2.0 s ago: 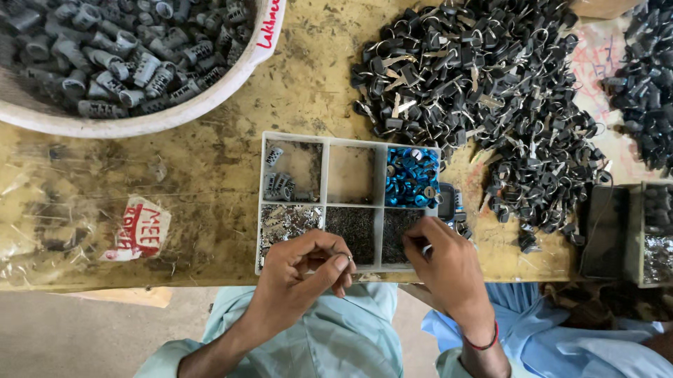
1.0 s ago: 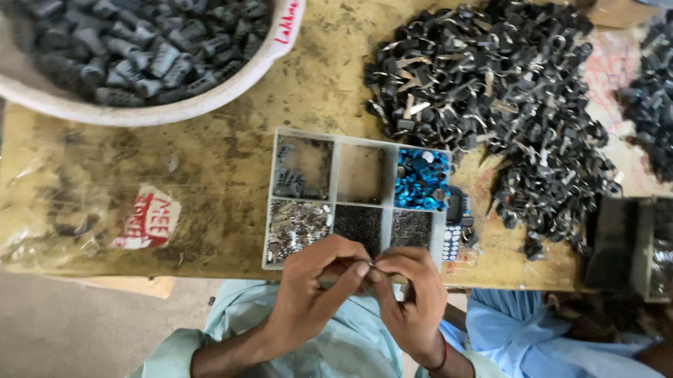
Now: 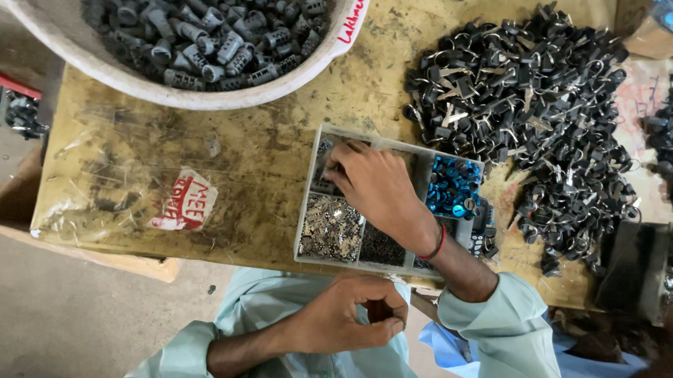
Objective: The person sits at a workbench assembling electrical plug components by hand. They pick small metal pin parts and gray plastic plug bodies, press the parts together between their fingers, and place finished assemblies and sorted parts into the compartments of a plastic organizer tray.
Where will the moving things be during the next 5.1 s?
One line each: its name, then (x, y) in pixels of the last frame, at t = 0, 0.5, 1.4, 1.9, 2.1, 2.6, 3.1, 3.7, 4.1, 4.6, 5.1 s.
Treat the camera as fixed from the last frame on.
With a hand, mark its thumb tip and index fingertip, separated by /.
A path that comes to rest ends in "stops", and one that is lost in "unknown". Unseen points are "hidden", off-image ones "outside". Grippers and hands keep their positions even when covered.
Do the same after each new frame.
shiny blue cap: hidden hidden hidden hidden hidden (470, 207) (471, 208) (412, 285) (406, 280) (406, 282) (412, 278)
black-headed keys on a ring with a cylinder: (489, 245) (489, 245) (489, 245) (489, 245) (489, 245) (489, 245) (489, 245) (489, 245) (489, 245) (489, 245) (531, 264)
left hand: (397, 327)/(394, 324) (380, 278)/(375, 278) (385, 279)/(377, 281) (387, 279)/(379, 278) (387, 280)/(378, 277) (388, 286)/(389, 276) (390, 281)/(390, 277) (384, 298)/(400, 285) (397, 297)/(408, 274) (399, 286)/(406, 266) (406, 284)/(416, 262)
right hand: (330, 174)/(336, 163) (392, 277)/(391, 256) (403, 279)/(407, 265) (400, 279)/(409, 267) (402, 283)/(409, 274) (457, 221)/(464, 208) (470, 216)/(477, 205) (422, 289)/(415, 276) (408, 289)/(406, 257) (488, 261)/(484, 245) (525, 266)/(533, 259)

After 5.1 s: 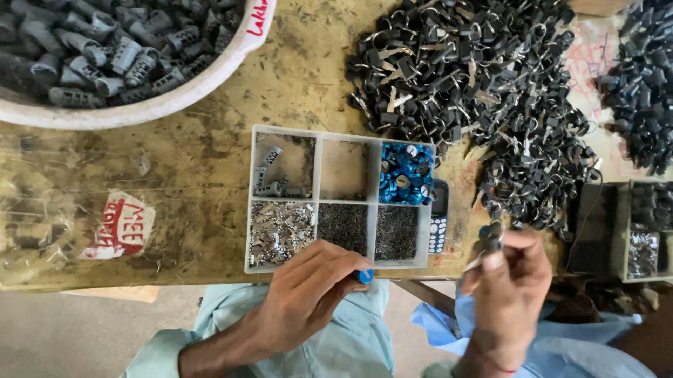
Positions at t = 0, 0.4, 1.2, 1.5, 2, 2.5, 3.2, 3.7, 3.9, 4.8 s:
shiny blue cap: (364, 276) (359, 275) (350, 273) hidden hidden hidden hidden hidden hidden hidden
black-headed keys on a ring with a cylinder: (489, 243) (359, 259) (365, 271) (376, 301) hidden hidden hidden hidden hidden hidden
small metal pin part: hidden hidden hidden hidden hidden hidden (333, 248) (350, 247) (353, 247) (348, 262)
left hand: (361, 282)/(364, 260) (350, 283)/(352, 258) (343, 286)/(349, 271) (363, 309)/(351, 293) (305, 271)/(303, 258) (283, 254)/(280, 246) (322, 256)/(326, 241) (340, 251)/(345, 235) (341, 252)/(346, 240) (340, 262)/(342, 253)
right hand: (483, 246)/(491, 238) (356, 296)/(380, 259) (357, 309)/(379, 248) (361, 318)/(350, 279) (429, 190)/(441, 177) (340, 260)/(342, 248) (361, 239)/(358, 242) (364, 243)/(347, 253) (361, 245)/(347, 257) (357, 251)/(356, 259)

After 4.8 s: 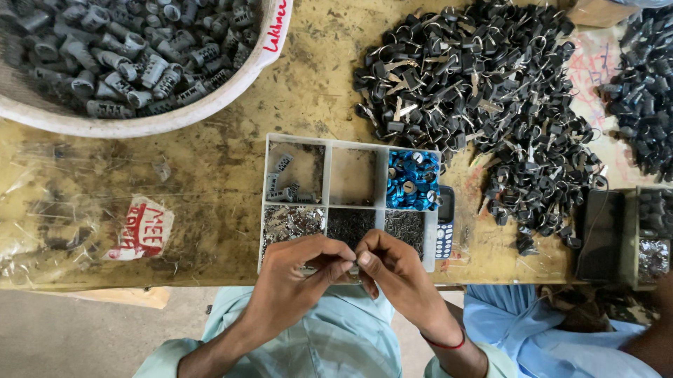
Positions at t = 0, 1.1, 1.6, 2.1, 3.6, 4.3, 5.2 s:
gray slotted cylinder body: (283, 163) (283, 163) (283, 163) (283, 163) (286, 166) (352, 268) (348, 255)
small metal pin part: (354, 264) (355, 265) (360, 280) (355, 269) (335, 284) (345, 271) hidden
left hand: (347, 264)/(349, 255) (346, 264)/(358, 251) (352, 281)/(354, 274) (350, 273)/(352, 267) (329, 281)/(331, 284) (342, 272)/(335, 271) (343, 273)/(335, 261)
right hand: (363, 253)/(362, 262) (359, 267)/(358, 261) (371, 282)/(368, 268) (411, 242)/(414, 236) (292, 168)/(297, 156) (358, 269)/(352, 249) (366, 274)/(353, 240)

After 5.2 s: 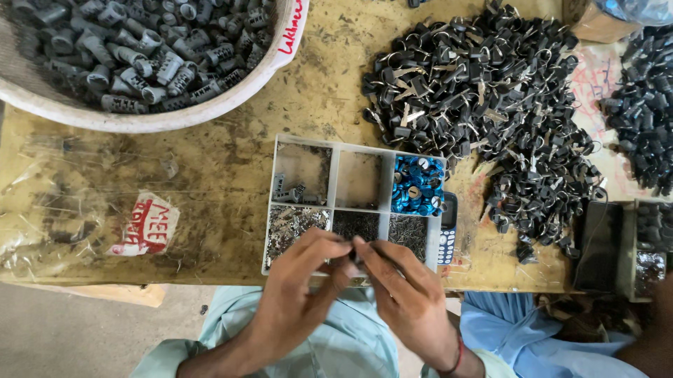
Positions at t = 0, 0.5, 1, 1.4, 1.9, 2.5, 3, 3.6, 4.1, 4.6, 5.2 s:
gray slotted cylinder body: (354, 257) (362, 278) (367, 272) (375, 269) hidden hidden (354, 267) (360, 273) hidden hidden (477, 209)
shiny blue cap: hidden hidden (446, 194) (385, 269) (368, 289) (364, 279) (361, 270) (368, 276) (369, 295) (420, 259) (483, 216)
black-headed keys on a ring: hidden hidden hidden hidden hidden hidden (507, 206) (498, 224) (499, 217) (500, 210) (491, 230)
left hand: (350, 275)/(341, 263) (351, 279)/(353, 270) (357, 280)/(365, 268) (359, 295)/(370, 281) (368, 298)/(385, 268) (369, 337)/(401, 301) (359, 275)/(371, 255) (366, 279)/(382, 261) (364, 298)/(373, 279) (330, 258)/(332, 233) (305, 259)/(300, 250)
right hand: (371, 277)/(359, 243) (414, 204)/(419, 192) (451, 198)/(458, 195) (392, 278)/(387, 264) (382, 287)/(380, 260) (390, 316)/(399, 289) (497, 196)/(509, 189) (503, 229)/(498, 235) (394, 306)/(375, 253) (477, 236)/(499, 204) (349, 262)/(348, 247)

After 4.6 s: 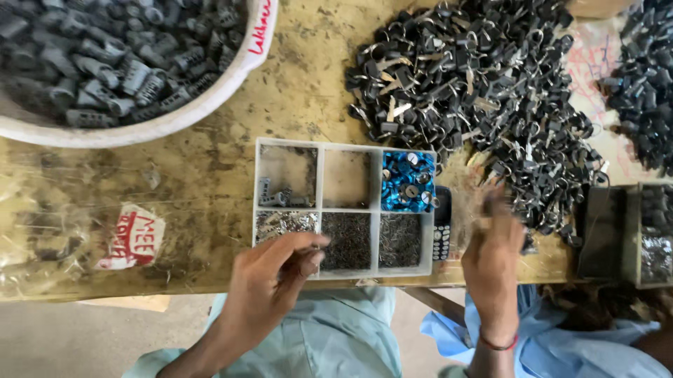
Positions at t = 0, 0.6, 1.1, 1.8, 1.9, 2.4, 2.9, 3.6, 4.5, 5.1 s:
shiny blue cap: (414, 256) (477, 208) stops
black-headed keys on a ring: (494, 202) (487, 222) stops
small metal pin part: hidden hidden (322, 253) (353, 267) (355, 270) (353, 273) (346, 272) (359, 274) (334, 289) (324, 279)
left hand: (318, 261)/(320, 235) (294, 263)/(288, 255) (315, 258)/(312, 249) (342, 269)/(353, 258) (344, 273)/(355, 263) (345, 274)/(346, 266) (342, 274)/(342, 269) (351, 272)/(356, 268) (327, 292)/(327, 287) (315, 282)/(319, 279)
right hand: (472, 230)/(492, 196) (340, 264)/(338, 249) (334, 258)/(337, 244) (360, 268)/(352, 271) (361, 272)/(355, 274) (359, 265)/(369, 247) (397, 249)/(400, 243) (367, 283)/(373, 274) (342, 273)/(338, 261) (339, 267)/(333, 243)

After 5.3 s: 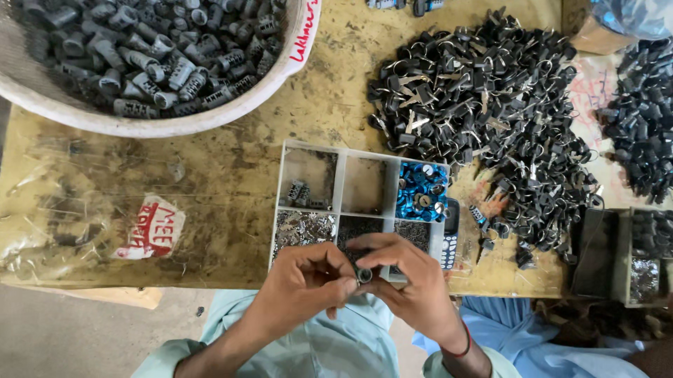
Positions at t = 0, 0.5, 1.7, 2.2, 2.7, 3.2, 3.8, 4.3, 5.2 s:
gray slotted cylinder body: (477, 215) (477, 215) (477, 215) (477, 215) (477, 218) (374, 250) (420, 335) hidden hidden
gray slotted cylinder body: (364, 275) (361, 278) (369, 277) (374, 293) (370, 284) (378, 282) (370, 306) hidden hidden
shiny blue cap: (483, 222) (483, 222) (483, 222) (483, 222) (478, 230) (386, 252) (429, 344) hidden hidden
shiny blue cap: hidden hidden (375, 276) (381, 294) (380, 288) (388, 284) hidden hidden hidden
black-headed keys on a ring: (491, 235) (491, 235) (491, 235) (491, 235) (489, 248) (412, 269) (406, 310) hidden hidden
left hand: (352, 284)/(349, 284) (354, 279)/(342, 284) (356, 305)/(366, 287) (378, 305)/(389, 281) (377, 294)/(382, 274) (383, 293)/(389, 269) (358, 311)/(353, 315) (303, 256)/(298, 251) (346, 268)/(352, 255)
right hand: (359, 287)/(362, 262) (386, 287)/(368, 265) (383, 276)/(382, 272) (385, 292)/(382, 273) (474, 251)/(491, 246) (404, 284)/(437, 273) (391, 317)/(384, 264) (356, 265)/(357, 255) (377, 254)/(379, 251)

